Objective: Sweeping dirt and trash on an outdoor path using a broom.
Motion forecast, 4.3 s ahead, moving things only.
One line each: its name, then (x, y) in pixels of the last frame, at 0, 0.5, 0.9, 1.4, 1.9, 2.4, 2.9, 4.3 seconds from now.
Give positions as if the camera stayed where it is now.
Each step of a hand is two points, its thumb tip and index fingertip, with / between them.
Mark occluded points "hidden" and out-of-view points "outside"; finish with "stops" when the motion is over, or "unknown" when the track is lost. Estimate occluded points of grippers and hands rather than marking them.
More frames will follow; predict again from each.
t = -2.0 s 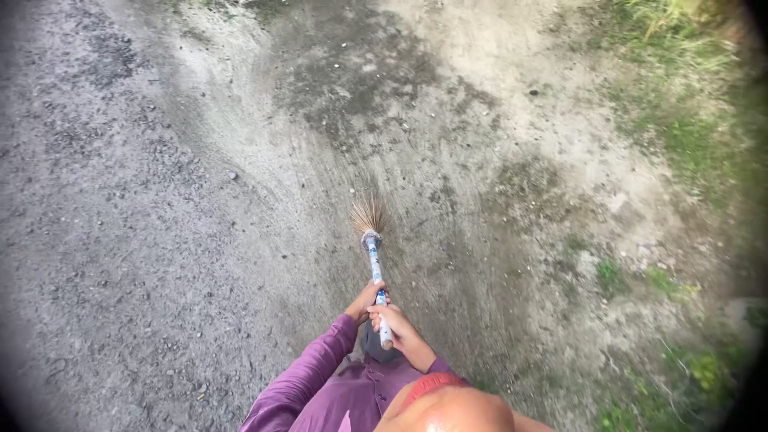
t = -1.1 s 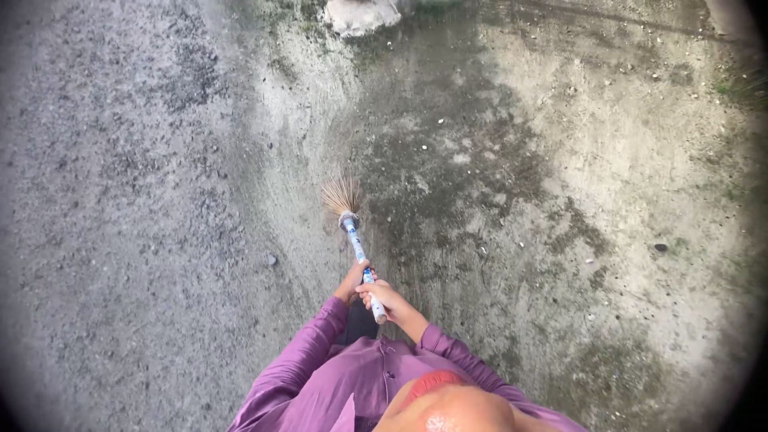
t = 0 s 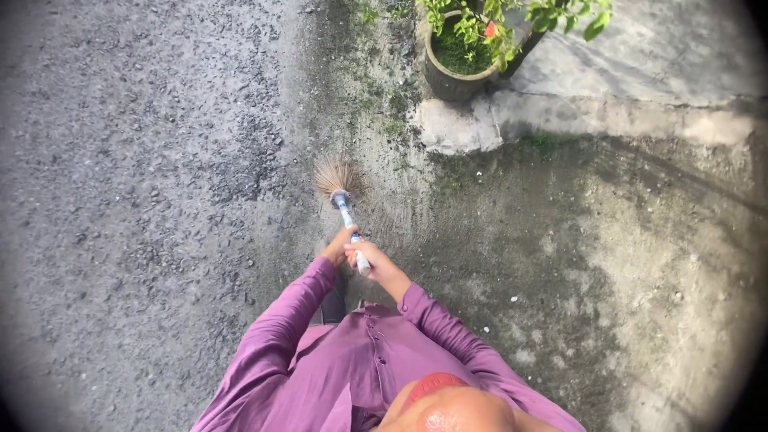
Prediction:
stick broom with blue and white handle: (344, 209) (321, 59) outside outside outside outside outside outside
left hand: (361, 224)/(363, 228) (334, 84)/(337, 91) outside outside outside outside outside outside
right hand: (347, 244)/(349, 245) (314, 86)/(316, 90) outside outside outside outside outside outside

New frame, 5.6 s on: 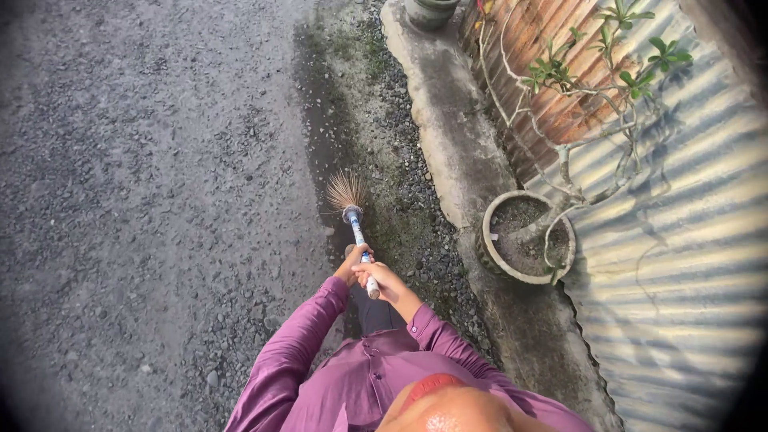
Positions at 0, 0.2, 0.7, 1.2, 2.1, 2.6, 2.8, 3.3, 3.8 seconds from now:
stick broom with blue and white handle: (355, 223) (341, 157) (315, 26) outside outside outside outside outside outside
left hand: (372, 244)/(373, 248) (356, 179)/(358, 183) (330, 46)/(333, 52) outside outside outside outside outside outside
right hand: (354, 266)/(358, 269) (338, 193)/(340, 195) (315, 53)/(318, 57) outside outside outside outside outside outside

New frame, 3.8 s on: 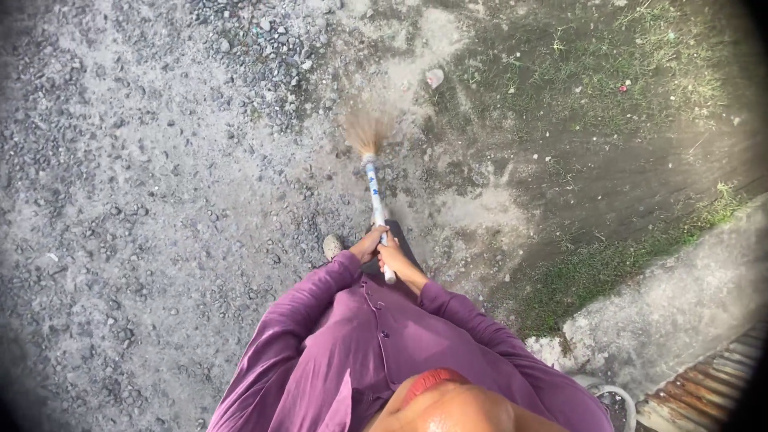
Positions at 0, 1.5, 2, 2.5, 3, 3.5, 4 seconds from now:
stick broom with blue and white handle: (372, 178) outside outside outside outside outside outside
crushed clear pinkish plastic cup: (434, 78) (460, 86) stops
left hand: (390, 224)/(397, 237) outside/(377, 14) outside outside outside outside outside
right hand: (379, 243)/(382, 233) (373, 46)/(368, 43) outside outside outside outside outside

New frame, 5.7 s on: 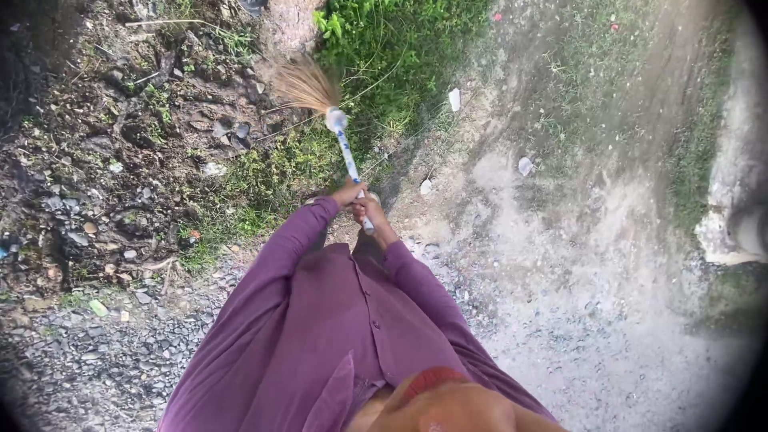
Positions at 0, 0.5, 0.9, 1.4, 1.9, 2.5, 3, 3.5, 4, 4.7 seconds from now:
stick broom with blue and white handle: (340, 130) (382, 125) (383, 155) (434, 121) (429, 130) (403, 182) (588, 154) (436, 104) (576, 106) (473, 119)
left hand: (372, 179)/(365, 174) (408, 208)/(393, 194) (410, 196)/(406, 198) (445, 199)/(429, 181) (442, 172)/(435, 177) (447, 234)/(447, 243) (541, 219)/(537, 213) (464, 159)/(456, 168) (545, 153)/(540, 150) (505, 145)/(506, 151)
right hand: (354, 198)/(353, 197) (397, 233)/(399, 218) (388, 202)/(389, 204) (433, 218)/(438, 199) (419, 183)/(411, 184) (440, 248)/(434, 240) (514, 225)/(535, 218) (460, 175)/(458, 169) (522, 158)/(532, 153) (516, 168)/(501, 151)

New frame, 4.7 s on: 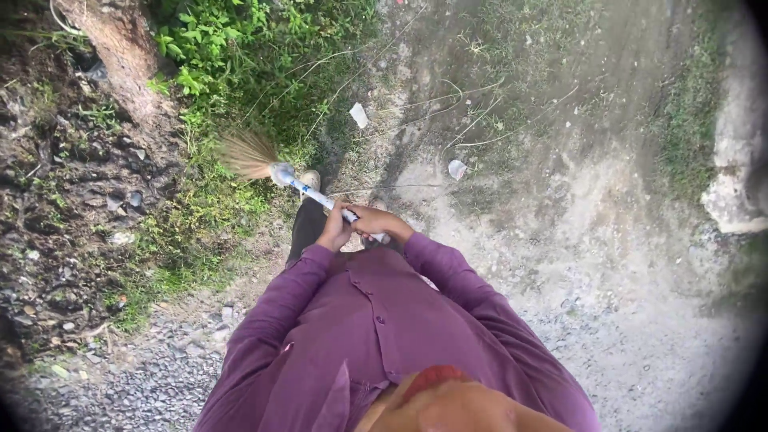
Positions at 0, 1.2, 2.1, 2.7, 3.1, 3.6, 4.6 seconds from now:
stick broom with blue and white handle: (292, 181) (286, 139) (333, 175) (452, 166) (366, 262) (452, 164) (466, 90)
small white plastic cup: (359, 115) (359, 115) (359, 115) (643, 175) (660, 149) stops
left hand: (345, 197)/(350, 202) (321, 176)/(321, 181) (382, 203)/(382, 212) (455, 235)/(447, 231) (426, 276)/(433, 283) (459, 232)/(456, 232) (477, 174)/(476, 177)
right hand: (349, 227)/(338, 207) (308, 186)/(307, 186) (372, 228)/(371, 226) (435, 260)/(450, 242) (427, 300)/(416, 289) (444, 262)/(460, 242) (465, 196)/(477, 177)

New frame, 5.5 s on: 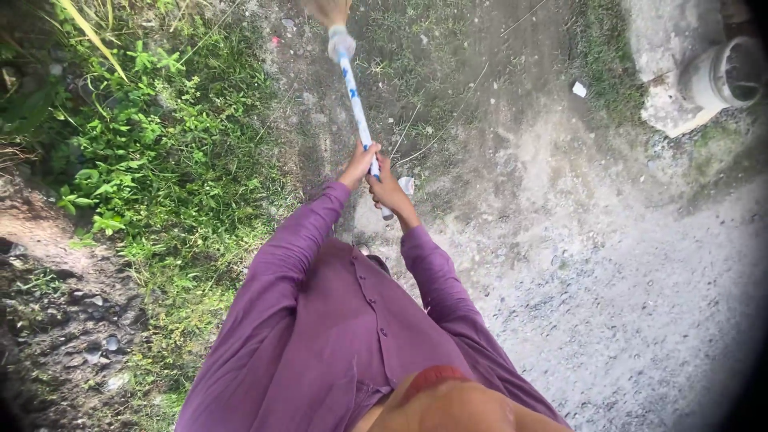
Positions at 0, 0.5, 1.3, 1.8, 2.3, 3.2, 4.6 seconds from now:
stick broom with blue and white handle: (344, 62) (329, 91) (455, 275) (397, 147) (483, 267) (558, 168) (605, 68)
small white plastic cup: (580, 89) (580, 89) (580, 89) (580, 89) (580, 89) (580, 89) (567, 30)
left hand: (379, 143)/(375, 142) (354, 130)/(359, 138) (429, 294)/(416, 300) (388, 226)/(380, 223) (469, 271)/(455, 271) (533, 176)/(525, 177) (603, 101)/(599, 107)
right hand: (370, 175)/(378, 154) (344, 161)/(354, 141) (409, 282)/(405, 285) (395, 250)/(391, 252) (440, 266)/(431, 266) (502, 169)/(496, 171) (570, 111)/(567, 114)

